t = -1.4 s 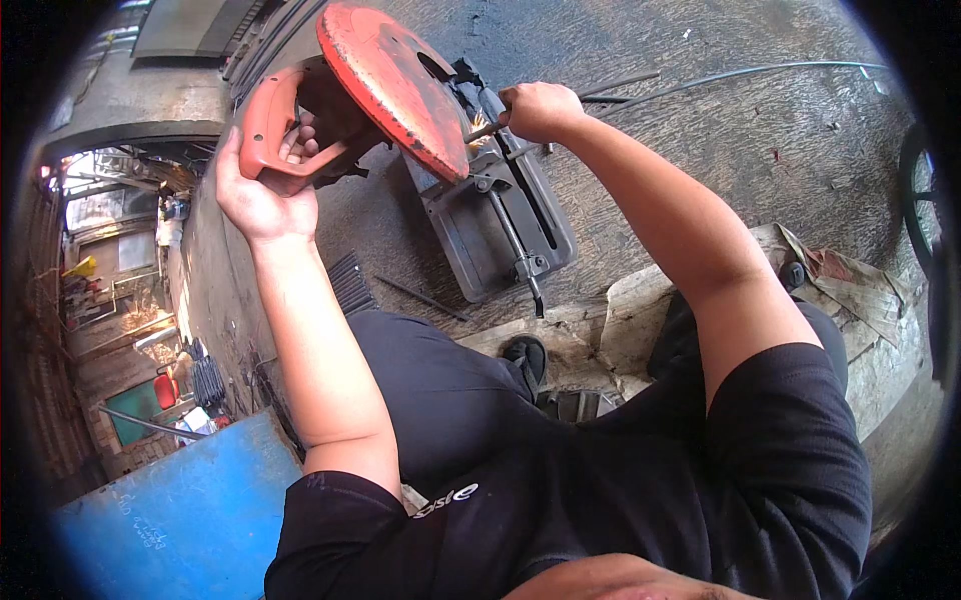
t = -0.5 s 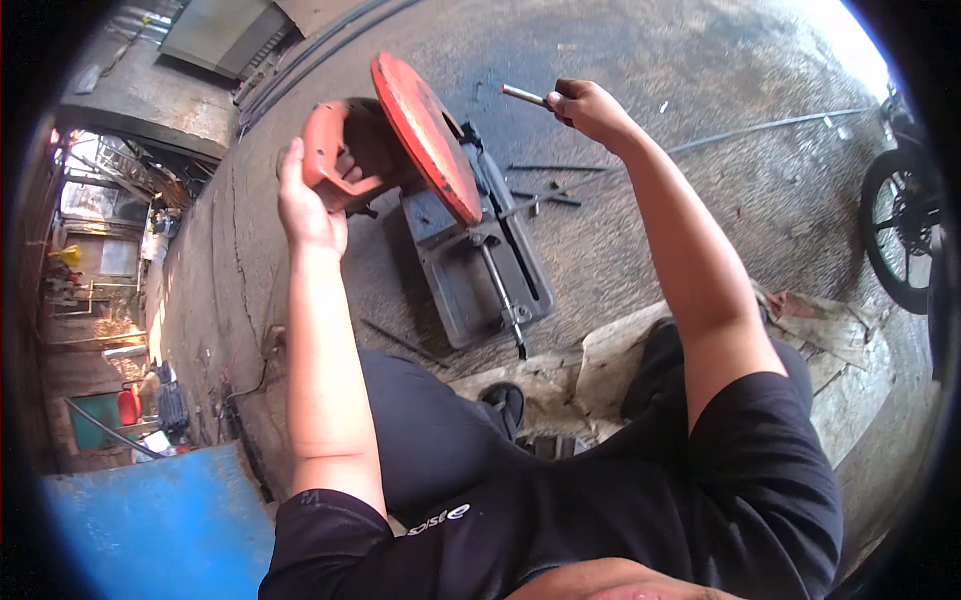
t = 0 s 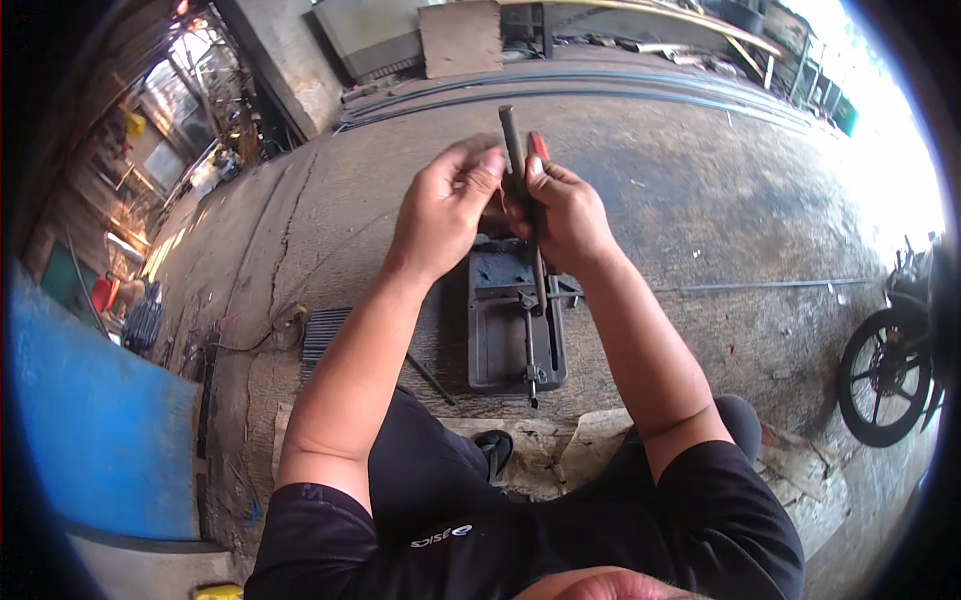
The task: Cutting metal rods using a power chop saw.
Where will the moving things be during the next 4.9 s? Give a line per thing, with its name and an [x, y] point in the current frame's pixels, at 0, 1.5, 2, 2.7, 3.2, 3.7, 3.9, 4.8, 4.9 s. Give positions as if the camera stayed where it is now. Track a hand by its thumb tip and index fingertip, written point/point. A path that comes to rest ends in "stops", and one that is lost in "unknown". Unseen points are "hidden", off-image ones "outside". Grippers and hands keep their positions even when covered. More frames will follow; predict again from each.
short metal rod: [527, 202] [456, 273] [503, 271] [471, 252] [476, 268] [424, 292] [364, 287] [342, 378] [349, 387]
left hand: [500, 158]/[509, 150] [357, 200]/[490, 181] [422, 200]/[424, 169] [458, 217]/[457, 223] [454, 231]/[472, 230] [381, 242]/[393, 249] [316, 234]/[328, 240] [326, 370]/[328, 372] [332, 378]/[333, 381]
right hand: [529, 160]/[510, 180] [473, 310]/[466, 308] [510, 230]/[499, 237] [486, 276]/[496, 270] [484, 298]/[491, 281] [431, 308]/[438, 296] [364, 300]/[372, 291] [352, 380]/[353, 375] [358, 385]/[359, 383]

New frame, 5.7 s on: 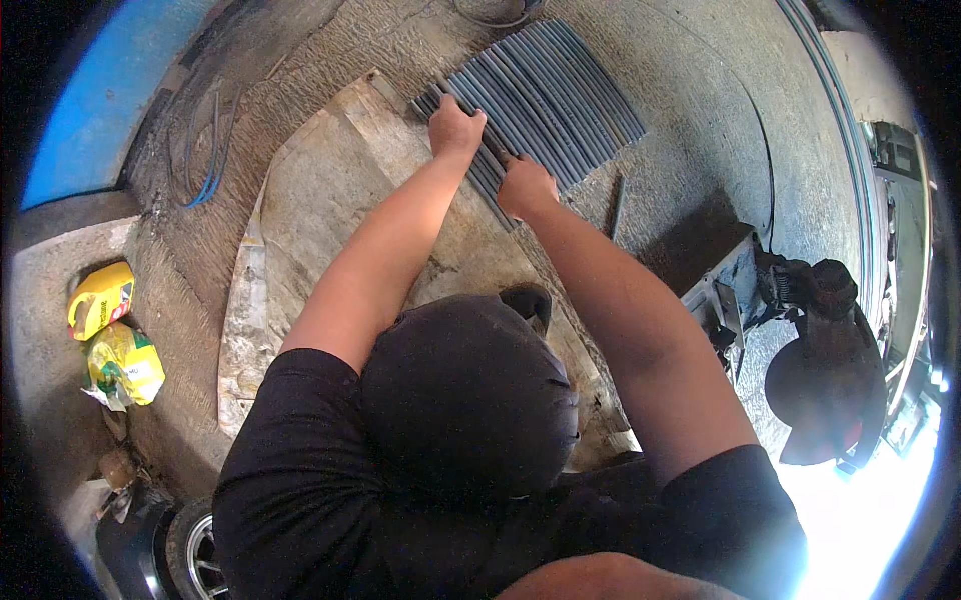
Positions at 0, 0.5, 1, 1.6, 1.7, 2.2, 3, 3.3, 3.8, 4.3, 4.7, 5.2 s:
short metal rod: [616, 217] [616, 217] [616, 217] [616, 217] [616, 217] [616, 217] [616, 217] [599, 248] [599, 241] [708, 215] [811, 283] [741, 300]
left hand: [481, 114]/[454, 109] [475, 116]/[442, 108] [477, 119]/[440, 106] [480, 117]/[441, 103] [480, 116]/[441, 104] [481, 117]/[443, 106] [614, 183]/[592, 180] [619, 233]/[592, 232] [614, 216]/[588, 210] [730, 171]/[693, 179] [847, 250]/[820, 251] [752, 272]/[726, 258]
right hand: [513, 189]/[507, 159] [514, 198]/[499, 166] [525, 190]/[531, 189] [522, 188]/[531, 186] [522, 185]/[533, 182] [525, 186]/[531, 183] [606, 192]/[612, 208] [612, 247]/[616, 262] [600, 255]/[608, 249] [695, 258]/[708, 244] [789, 319]/[801, 308] [736, 326]/[745, 318]

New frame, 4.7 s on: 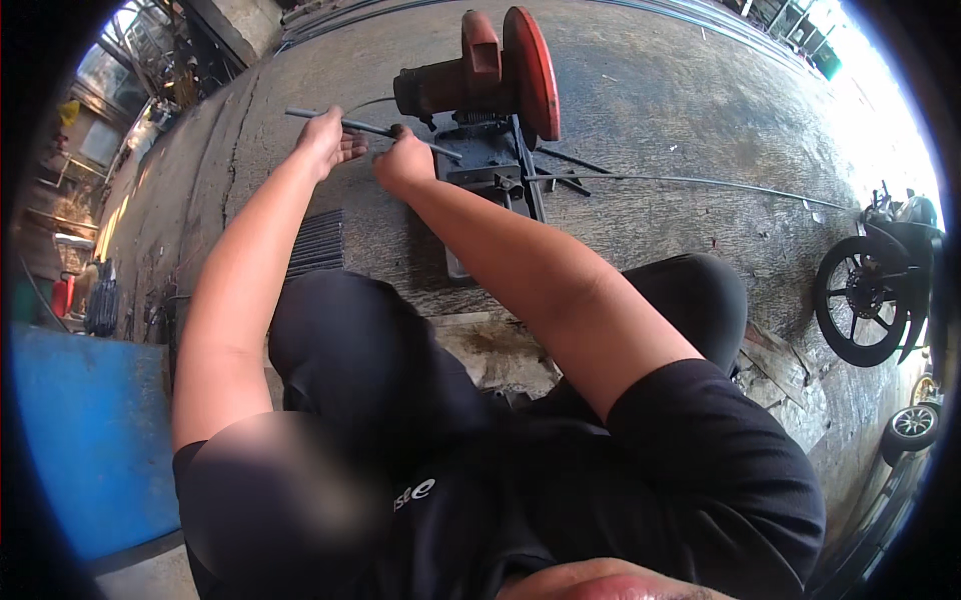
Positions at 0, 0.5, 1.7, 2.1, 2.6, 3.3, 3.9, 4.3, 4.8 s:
short metal rod: [375, 130] [445, 171] [466, 198] stops
long metal rod: [706, 181] [706, 181] [706, 181] [706, 181] [706, 181] [706, 181] [693, 188] [680, 195] [612, 181]
left hand: [338, 109]/[353, 125] [413, 163]/[413, 180] [435, 197]/[449, 215] [438, 200]/[448, 217] [491, 194]/[485, 204] [548, 196]/[540, 206] [549, 199]/[549, 212] [532, 209]/[533, 224] [433, 186]/[440, 193]
right hand: [385, 156]/[400, 134] [450, 182]/[464, 168] [480, 210]/[487, 204] [484, 211]/[492, 201] [504, 196]/[505, 200] [566, 187]/[565, 195] [571, 189]/[577, 191] [555, 201]/[559, 207] [471, 188]/[479, 201]

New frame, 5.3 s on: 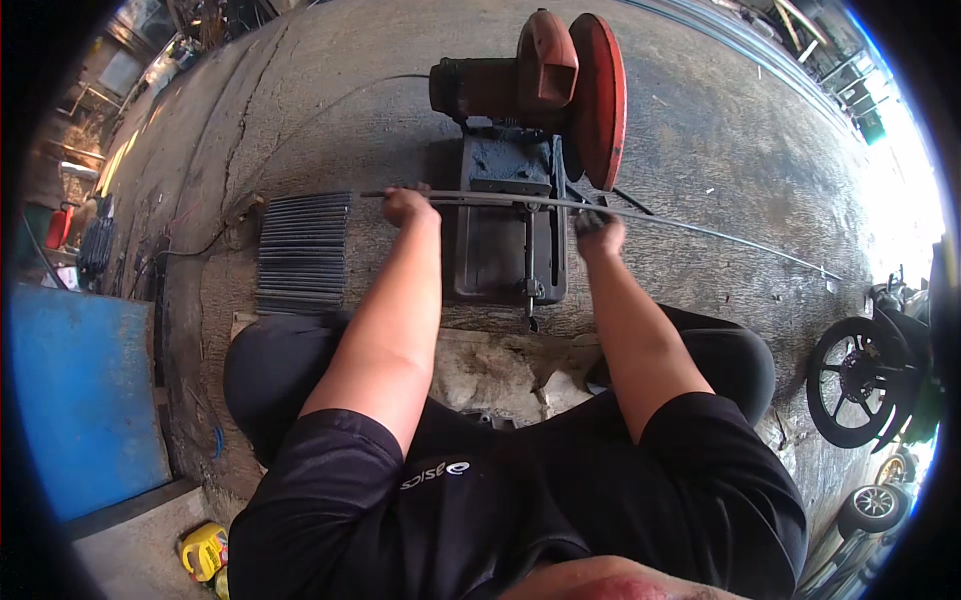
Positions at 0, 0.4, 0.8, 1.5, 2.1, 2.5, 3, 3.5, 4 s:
long metal rod: [616, 211] [606, 206] [599, 207] [578, 185] [576, 196] stops
left hand: [386, 190]/[403, 186] [375, 203]/[386, 201] [371, 242]/[377, 240] [387, 188]/[392, 183] [410, 196]/[422, 195] [429, 195]/[444, 198] [432, 217]/[434, 225] [433, 205]/[439, 206] [428, 199]/[433, 205]
right hand: [608, 211]/[600, 208] [638, 203]/[631, 207] [618, 201]/[618, 201] [626, 196]/[619, 193] [621, 207]/[619, 207] [585, 211]/[583, 211] [597, 209]/[594, 211] stops

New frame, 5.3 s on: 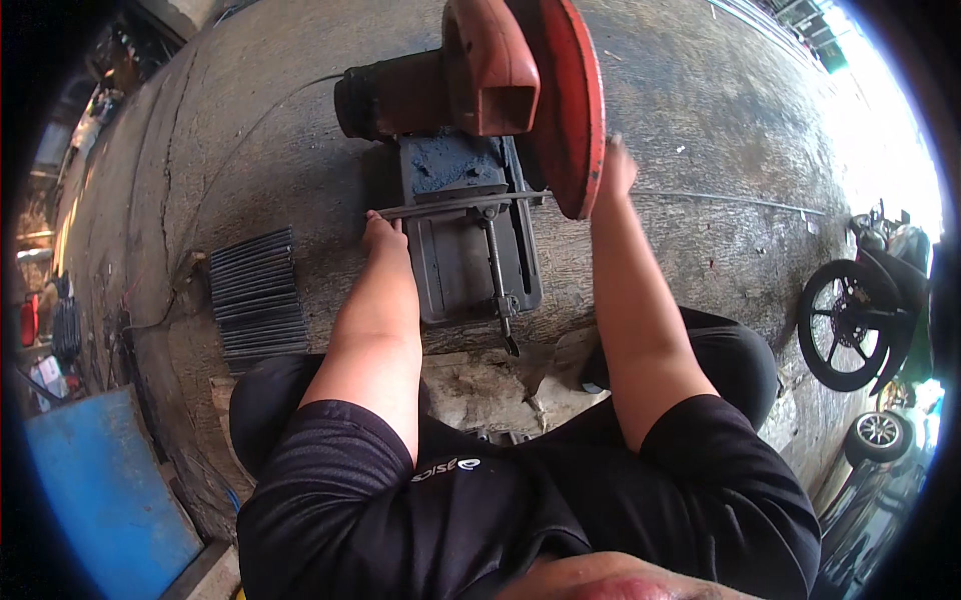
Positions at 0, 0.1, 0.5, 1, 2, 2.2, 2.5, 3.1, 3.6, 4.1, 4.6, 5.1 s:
red chop saw: [483, 93] [483, 93] [482, 88] [487, 109] [490, 158] [490, 157] [488, 157] [489, 158] [487, 154] [489, 166] [485, 193] [485, 193]
long metal rod: [646, 192] [682, 195] [686, 196] [671, 196] [665, 194] [657, 193] [659, 193] [657, 192] [657, 194] [655, 193] [650, 193] [645, 195]
right hand: [609, 134]/[598, 145] [629, 83]/[630, 80] outside [542, 70]/[583, 28] [555, 195]/[589, 138] [555, 195]/[588, 138] [555, 194]/[588, 137] [556, 193]/[587, 137] [556, 194]/[588, 137] [554, 232]/[575, 189] [542, 286]/[529, 275] [542, 289]/[529, 277]

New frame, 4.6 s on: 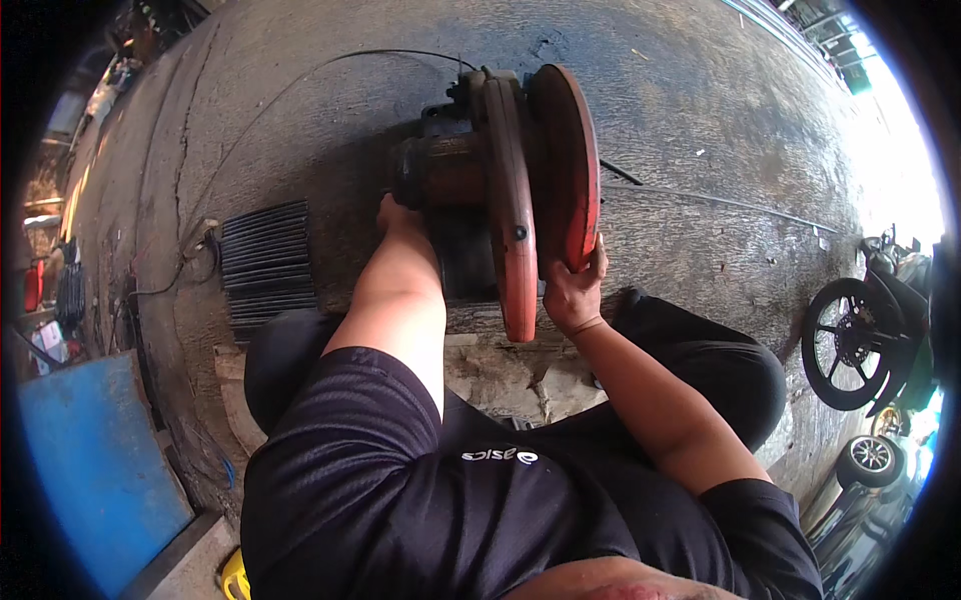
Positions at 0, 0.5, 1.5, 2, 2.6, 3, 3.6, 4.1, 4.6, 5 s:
red chop saw: [508, 177] [507, 177] [506, 173] [506, 173] [506, 173] [506, 173] [504, 176] [511, 164] [517, 136] [515, 143]
long metal rod: [668, 192] [663, 193] [668, 190] [647, 191] [646, 190] [729, 204] [682, 193] [683, 194] [698, 195] [693, 193]
right hand: [558, 272]/[546, 260] [557, 275]/[545, 263] [607, 183]/[617, 187] [591, 179]/[588, 189] [593, 182]/[596, 193] [613, 75]/[607, 86] [564, 131]/[589, 96] [573, 147]/[611, 109] [589, 79]/[595, 37] [589, 87]/[600, 62]

